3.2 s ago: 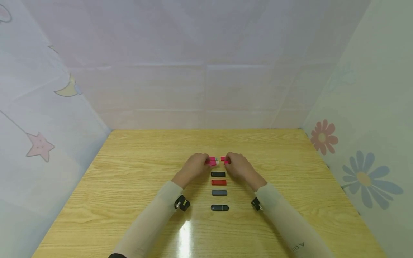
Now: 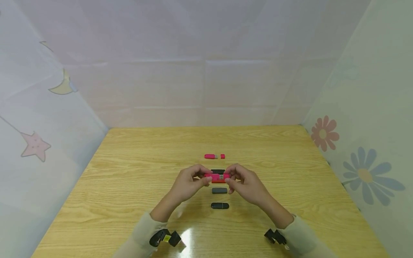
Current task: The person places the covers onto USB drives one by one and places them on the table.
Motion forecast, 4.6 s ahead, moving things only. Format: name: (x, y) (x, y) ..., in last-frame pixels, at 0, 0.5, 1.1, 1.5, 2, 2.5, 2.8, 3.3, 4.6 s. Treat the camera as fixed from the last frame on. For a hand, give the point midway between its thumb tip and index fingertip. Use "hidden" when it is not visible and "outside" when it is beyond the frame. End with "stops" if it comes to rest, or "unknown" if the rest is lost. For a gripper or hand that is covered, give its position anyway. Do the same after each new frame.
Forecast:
pink USB drive: (214, 176) (215, 177) (216, 178) (217, 179) (217, 179) (217, 179) (217, 179) (217, 176) (218, 161)
pink USB cap: (226, 176) (226, 177) (225, 178) (225, 179) (225, 179) (226, 179) (226, 179) (226, 175) (225, 161)
left hand: (216, 178) (217, 178) (218, 180) (219, 180) (220, 181) (220, 181) (221, 181) (222, 177) (218, 161)
right hand: (229, 178) (229, 179) (228, 181) (228, 181) (228, 182) (228, 181) (228, 181) (229, 175) (228, 162)

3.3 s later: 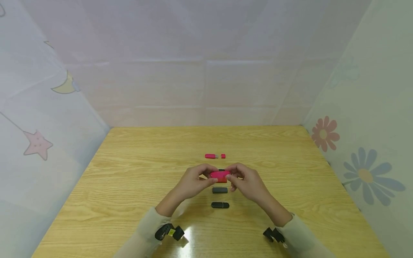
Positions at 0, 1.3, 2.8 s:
pink USB drive: (217, 175) (218, 160) (217, 161)
pink USB cap: (226, 174) (225, 160) (224, 161)
left hand: (222, 176) (219, 161) (218, 162)
right hand: (230, 175) (228, 162) (227, 162)

